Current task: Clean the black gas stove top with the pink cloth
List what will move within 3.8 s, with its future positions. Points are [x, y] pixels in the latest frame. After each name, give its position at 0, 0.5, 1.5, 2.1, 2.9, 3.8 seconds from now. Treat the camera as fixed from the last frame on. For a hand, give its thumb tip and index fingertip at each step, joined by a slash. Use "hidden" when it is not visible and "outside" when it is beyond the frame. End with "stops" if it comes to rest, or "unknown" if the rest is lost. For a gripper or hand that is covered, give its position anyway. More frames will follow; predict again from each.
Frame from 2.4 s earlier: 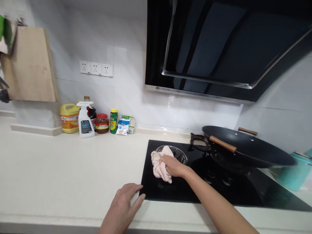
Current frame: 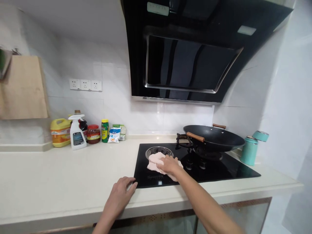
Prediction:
pink cloth: [178, 186] [163, 189] [218, 173] [217, 176] [175, 180] [240, 176]

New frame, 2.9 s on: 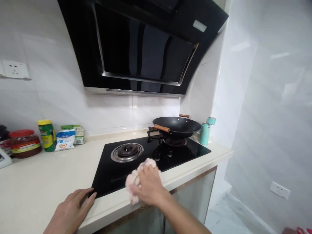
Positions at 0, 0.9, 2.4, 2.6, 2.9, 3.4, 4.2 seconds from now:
pink cloth: [140, 179] [198, 157] [160, 149] [156, 148] [149, 151] [139, 158] [176, 163]
right hand: [131, 186]/[138, 171] [195, 156]/[196, 151] [157, 148]/[160, 148] [152, 147]/[155, 146] [146, 154]/[148, 148] [136, 170]/[137, 162] [176, 166]/[175, 160]

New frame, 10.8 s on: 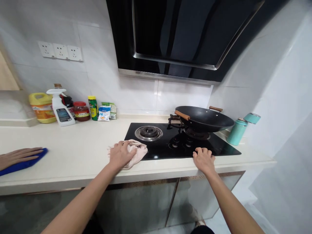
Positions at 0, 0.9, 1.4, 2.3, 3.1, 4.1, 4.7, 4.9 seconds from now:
pink cloth: [131, 153] [172, 167] [109, 177] [148, 172] [170, 172] [152, 182] [156, 181] [164, 188]
left hand: [134, 149]/[129, 143] [180, 182]/[177, 165] [108, 177]/[108, 165] [156, 176]/[151, 165] [176, 185]/[174, 167] [153, 186]/[159, 172] [149, 169]/[150, 164] [155, 179]/[160, 173]
right hand: [195, 153]/[196, 151] [195, 152]/[195, 150] [195, 153]/[195, 150] [194, 153]/[194, 150] [195, 154]/[195, 150] [157, 187]/[157, 166] [157, 190]/[156, 176] [166, 176]/[164, 173]

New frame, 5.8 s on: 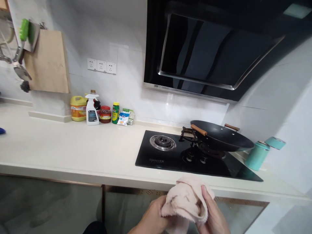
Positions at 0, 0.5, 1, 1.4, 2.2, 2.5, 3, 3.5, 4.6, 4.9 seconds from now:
pink cloth: [186, 203] [171, 193] [164, 168] [164, 164] [140, 166] [159, 165] [171, 153] [185, 178] [145, 172] [149, 176]
left hand: [175, 215]/[178, 206] [160, 180]/[165, 178] [135, 159]/[135, 158] [134, 163]/[134, 163] [130, 155]/[130, 154] [131, 155]/[131, 156] [134, 159]/[133, 159] [135, 159]/[133, 160] [134, 158]/[133, 159] [133, 156]/[132, 158]
right hand: [201, 185]/[188, 181] [200, 169]/[189, 166] [176, 162]/[176, 157] [162, 157]/[168, 151] [136, 167]/[135, 159] [160, 163]/[159, 155] [169, 150]/[173, 147] [187, 176]/[186, 170] [139, 173]/[144, 163] [147, 184]/[151, 173]

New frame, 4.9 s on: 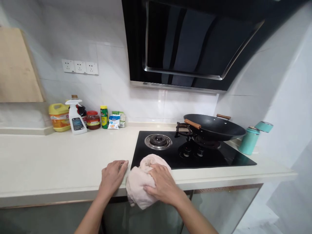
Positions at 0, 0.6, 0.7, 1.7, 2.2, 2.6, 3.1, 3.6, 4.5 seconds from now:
pink cloth: [147, 180] [197, 180] [187, 182] [187, 181] [148, 154] [149, 160] [149, 158] [121, 171] [128, 144]
left hand: [126, 162]/[127, 163] [129, 163]/[128, 164] [130, 162]/[129, 164] [129, 164]/[129, 165] [128, 164]/[128, 165] [129, 160]/[129, 155] [167, 158]/[161, 150] [130, 175]/[133, 165] [136, 141]/[135, 136]
right hand: [145, 189]/[148, 176] [195, 189]/[194, 175] [184, 191]/[183, 175] [191, 177]/[189, 172] [153, 138]/[152, 141] [172, 157]/[172, 156] [176, 164]/[175, 158] [176, 167]/[176, 159] [176, 172]/[176, 161]

